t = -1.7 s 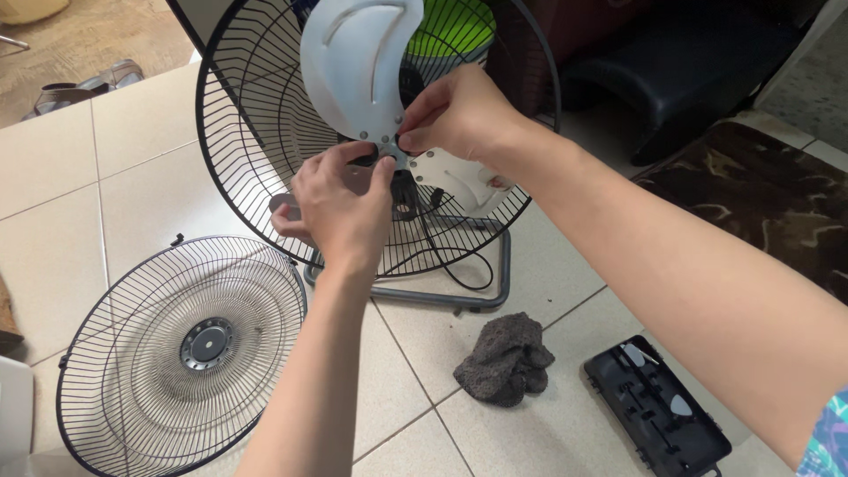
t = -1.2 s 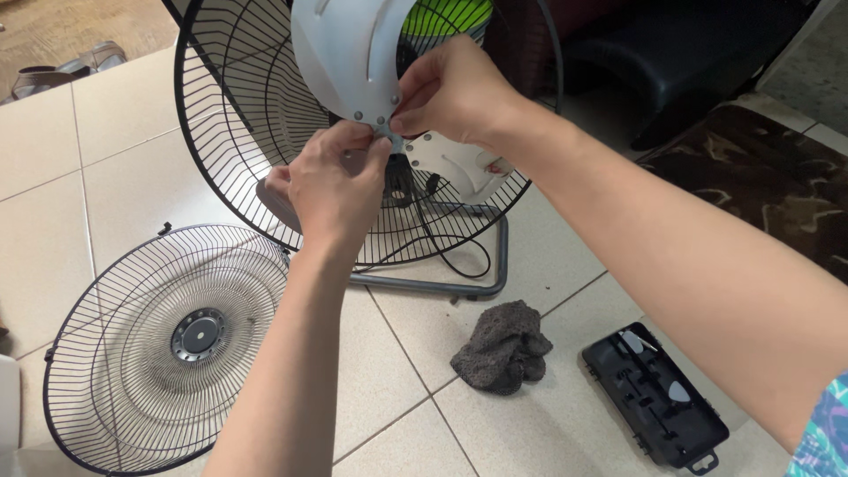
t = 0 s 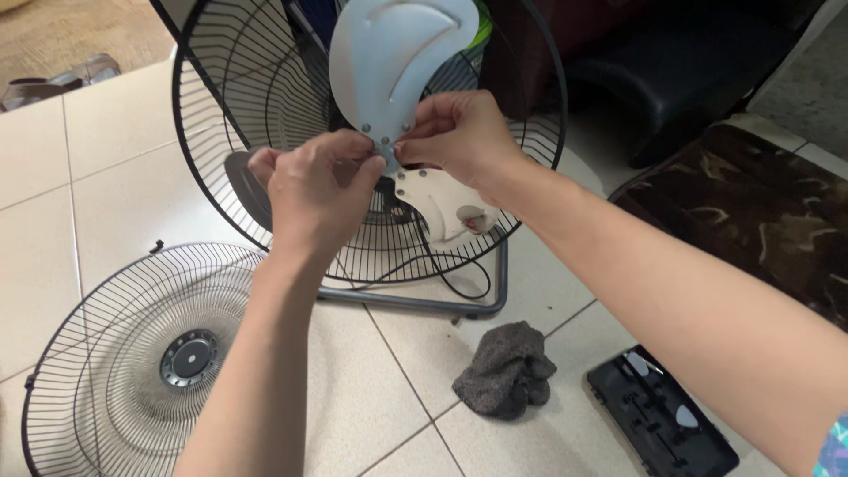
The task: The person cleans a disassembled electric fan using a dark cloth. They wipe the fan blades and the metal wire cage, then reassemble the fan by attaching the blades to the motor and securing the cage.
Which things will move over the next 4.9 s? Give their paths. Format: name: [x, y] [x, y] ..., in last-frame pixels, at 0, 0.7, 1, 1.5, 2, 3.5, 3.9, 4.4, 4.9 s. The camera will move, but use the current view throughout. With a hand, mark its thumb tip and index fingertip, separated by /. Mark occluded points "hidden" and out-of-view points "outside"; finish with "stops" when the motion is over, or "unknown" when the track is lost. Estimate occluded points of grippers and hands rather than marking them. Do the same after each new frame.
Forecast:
three-blade metal fan propeller: [386, 156] [386, 158] [383, 159] [384, 158] [385, 157] [381, 164] [371, 174] [361, 167] [365, 174]
left hand: [379, 161]/[371, 153] [382, 165]/[374, 157] [380, 165]/[371, 158] [385, 165]/[375, 159] [385, 164]/[375, 158] [373, 161]/[370, 157] [360, 173]/[357, 170] [356, 179]/[347, 167] [359, 184]/[350, 173]
right hand: [399, 152]/[402, 133] [404, 157]/[405, 133] [402, 158]/[405, 131] [406, 155]/[402, 129] [407, 154]/[396, 129] [398, 165]/[396, 149] [385, 177]/[383, 162] [394, 152]/[400, 137] [391, 162]/[396, 145]

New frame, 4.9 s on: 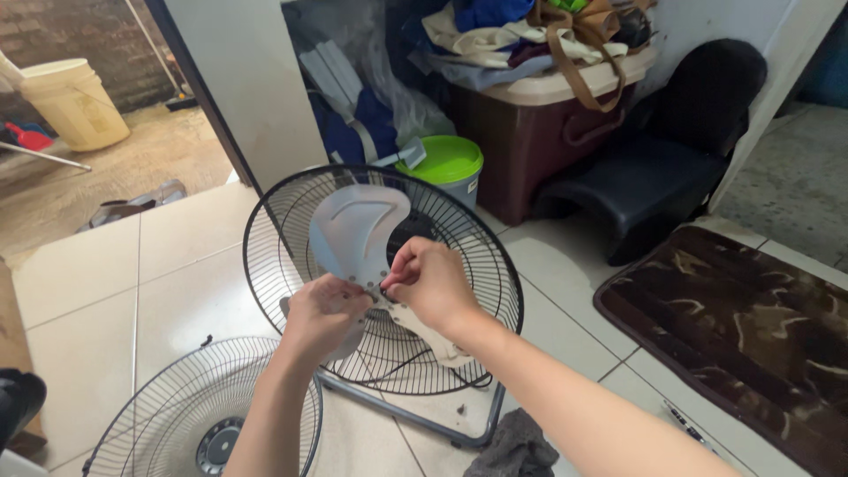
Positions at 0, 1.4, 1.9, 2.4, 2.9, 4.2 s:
three-blade metal fan propeller: [372, 295] [368, 292] [374, 291] [375, 291] [377, 288] [407, 298]
left hand: [367, 303]/[361, 293] [364, 300]/[359, 287] [368, 296]/[364, 284] [370, 297]/[366, 289] [373, 297]/[366, 285] [696, 356]/[675, 313]
right hand: [392, 287]/[396, 275] [386, 282]/[397, 268] [392, 284]/[406, 271] [390, 289]/[392, 281] [391, 279]/[392, 279] [722, 370]/[709, 363]

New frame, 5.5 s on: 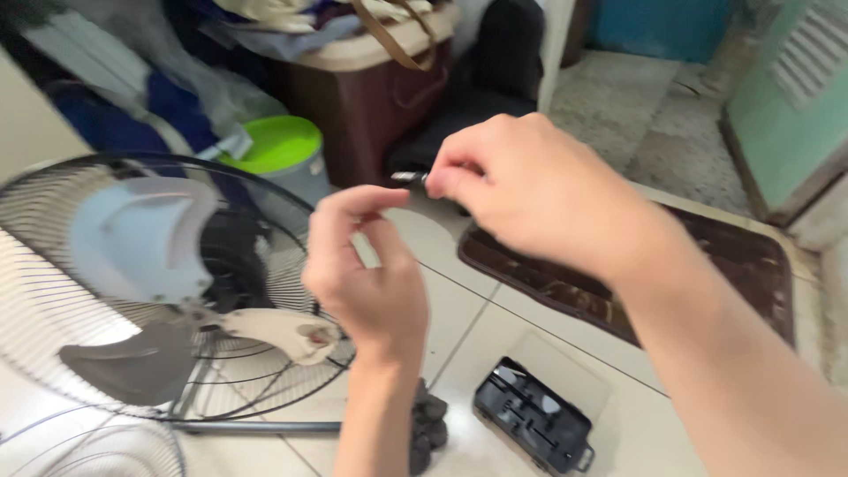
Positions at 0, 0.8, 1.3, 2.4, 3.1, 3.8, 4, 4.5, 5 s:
three-blade metal fan propeller: [193, 314] [149, 326] [150, 320] [153, 315] [157, 323] [158, 329] stops
black and silver screwdriver: [457, 179] [314, 291] [279, 276] [284, 273] [280, 276] [284, 291] [277, 288] [270, 282] [276, 292]
left hand: [373, 216]/[390, 195] [163, 328]/[133, 313] [167, 321]/[155, 311] [165, 314]/[162, 305] [164, 322]/[165, 312] [167, 325]/[167, 317] [168, 327]/[170, 318] stops
right hand: [444, 184]/[447, 188] [254, 309]/[226, 299] [212, 302]/[180, 299] [226, 297]/[196, 296] [209, 304]/[192, 301] [222, 313]/[207, 306] [234, 309]/[210, 299] [221, 309]/[204, 301] [201, 313]/[206, 304]

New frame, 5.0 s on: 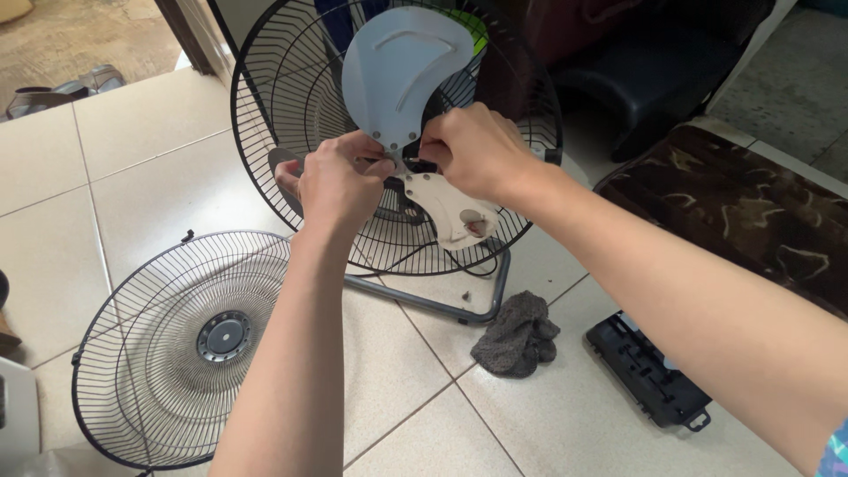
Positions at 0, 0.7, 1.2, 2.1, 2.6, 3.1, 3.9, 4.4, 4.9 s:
black and silver screwdriver: [480, 158] [464, 155] [465, 153] [463, 154] [465, 155] [477, 152] [465, 153] stops

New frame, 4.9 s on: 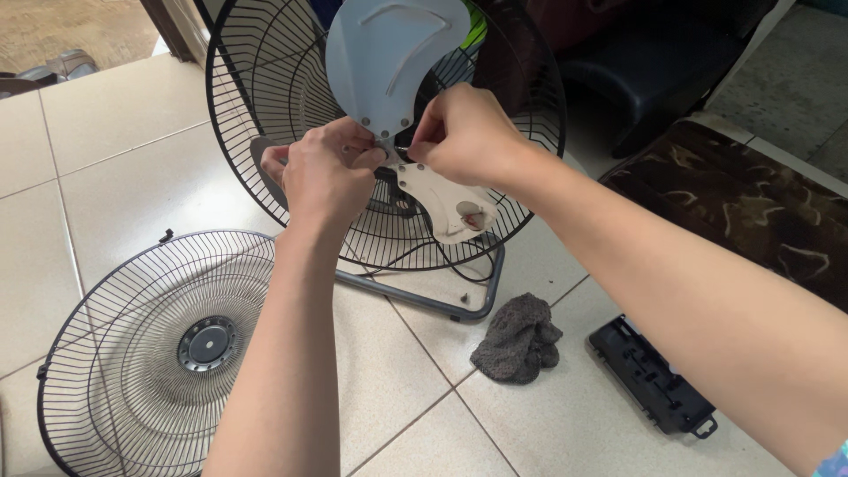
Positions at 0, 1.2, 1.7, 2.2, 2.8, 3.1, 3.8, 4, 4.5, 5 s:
black and silver screwdriver: [462, 148] [461, 148] [471, 145] [462, 143] [485, 136] [527, 141] [585, 214] [589, 233] [580, 268] [582, 285]
left hand: [376, 155]/[380, 145] [373, 153]/[374, 147] [369, 152]/[371, 144] [371, 151]/[370, 146] [376, 141]/[375, 131] [383, 144]/[377, 135] [499, 186]/[497, 154] [576, 227]/[572, 210] [575, 270]/[542, 250] [569, 286]/[537, 269]
right hand: [419, 153]/[425, 150] [426, 171]/[418, 149] [420, 152]/[421, 154] [416, 145]/[421, 159] [451, 140]/[444, 144] [473, 140]/[479, 147] [584, 237]/[561, 226] [589, 252]/[570, 239] [587, 271]/[570, 274] [576, 271]/[569, 269]

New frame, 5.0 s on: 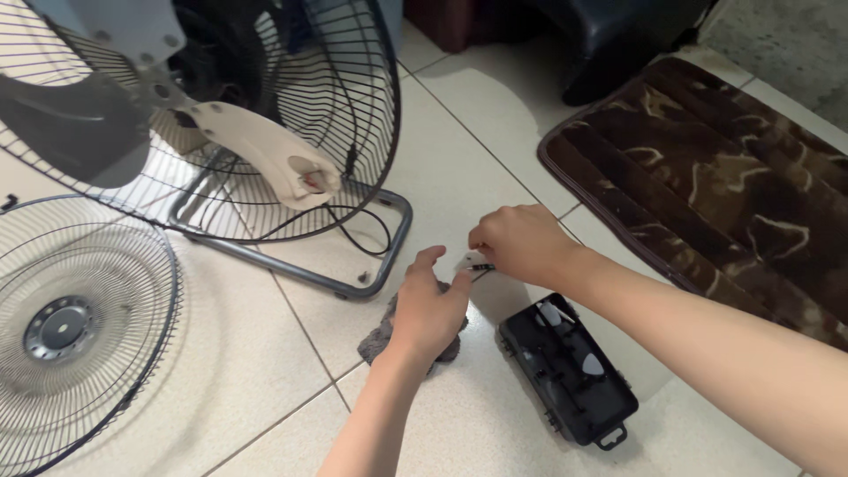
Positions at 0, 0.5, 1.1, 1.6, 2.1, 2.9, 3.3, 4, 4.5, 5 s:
round wire front fan guard: [56, 331] [56, 331] [37, 311] outside [58, 303] [14, 444] [33, 377] [30, 361] [28, 383] [44, 341]
dark gray cloth: [404, 334] [404, 334] [404, 334] [404, 334] [404, 334] [404, 339] [315, 310] [169, 329] outside [150, 338]
left hand: [464, 272]/[438, 247] [215, 291]/[213, 269] [113, 393]/[117, 369] outside outside outside outside outside outside outside
right hand: [482, 251]/[476, 248] [167, 263]/[165, 253] [92, 342]/[72, 341] [2, 345]/outside outside [417, 370]/[383, 318] [307, 318]/[289, 301] [154, 364]/[115, 332] outside [120, 392]/[85, 369]

